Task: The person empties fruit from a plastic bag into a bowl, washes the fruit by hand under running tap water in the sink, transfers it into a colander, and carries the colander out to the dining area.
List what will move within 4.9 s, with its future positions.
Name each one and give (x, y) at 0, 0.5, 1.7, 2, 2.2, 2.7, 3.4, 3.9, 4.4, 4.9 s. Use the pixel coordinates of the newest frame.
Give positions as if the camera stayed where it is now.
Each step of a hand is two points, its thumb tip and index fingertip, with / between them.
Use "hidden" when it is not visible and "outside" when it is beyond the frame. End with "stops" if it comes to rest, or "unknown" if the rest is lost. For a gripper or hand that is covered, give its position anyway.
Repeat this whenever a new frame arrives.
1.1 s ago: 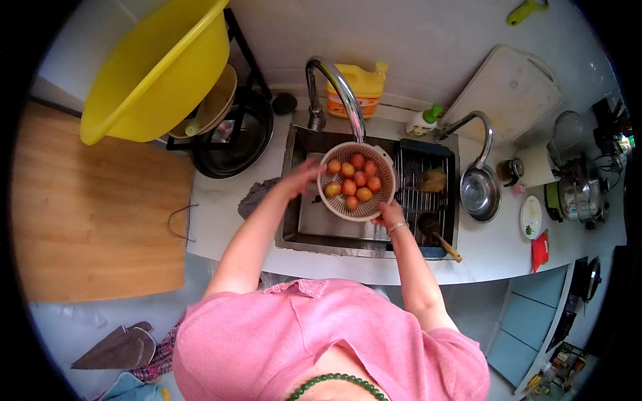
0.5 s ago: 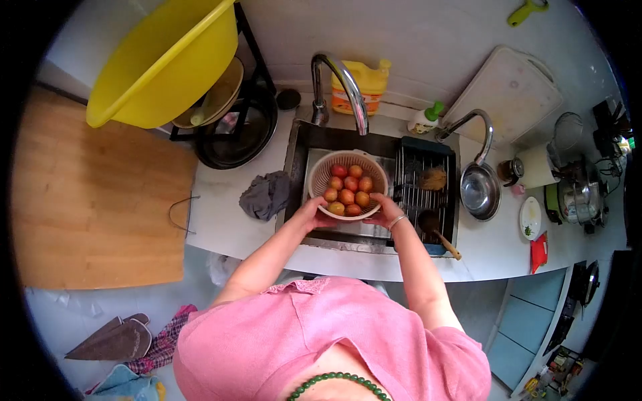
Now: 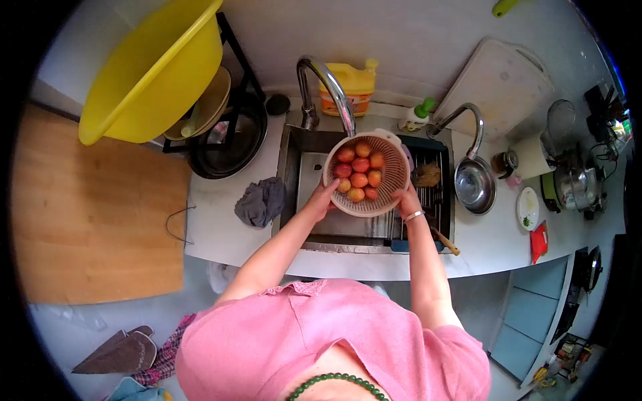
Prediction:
beige colander of fruit nested in a purple bowl: (367, 174) (351, 176) (363, 169) (356, 175) (353, 177) (347, 183) (392, 253) (425, 290) (413, 293) (400, 285)
left hand: (338, 178)/(339, 174) (322, 175)/(313, 164) (350, 168)/(338, 152) (356, 171)/(336, 156) (355, 169)/(332, 157) unknown
right hand: (391, 193)/(392, 172) (375, 193)/(378, 178) (376, 196)/(403, 171) (362, 210)/(385, 178) (359, 213)/(380, 179) (353, 222)/(376, 195) (379, 273)/(400, 264) (399, 299)/(429, 304) (400, 306)/(412, 301) (385, 303)/(405, 302)

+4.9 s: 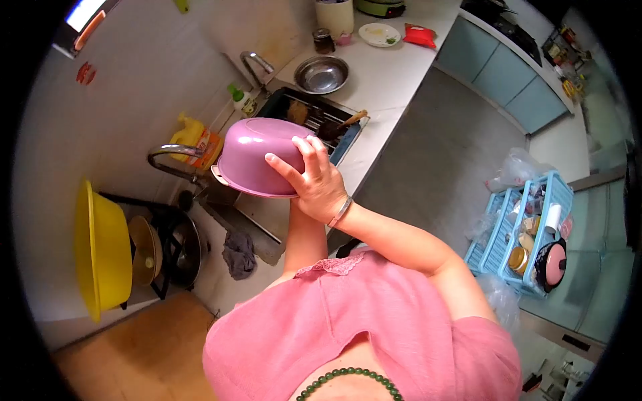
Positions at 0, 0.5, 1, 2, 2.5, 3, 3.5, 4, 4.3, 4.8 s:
beige colander of fruit nested in a purple bowl: (265, 157) (399, 153) (519, 297) (518, 370) (519, 393) outside (575, 368) (603, 311) (607, 284) (606, 269)
right hand: (297, 180)/(271, 157) (409, 184)/(432, 165) (510, 324)/(518, 317) (505, 391)/(506, 383) outside/(504, 398) outside (567, 378)/(568, 374) (599, 319)/(598, 315) (605, 289)/(604, 286) (605, 276)/(602, 274)

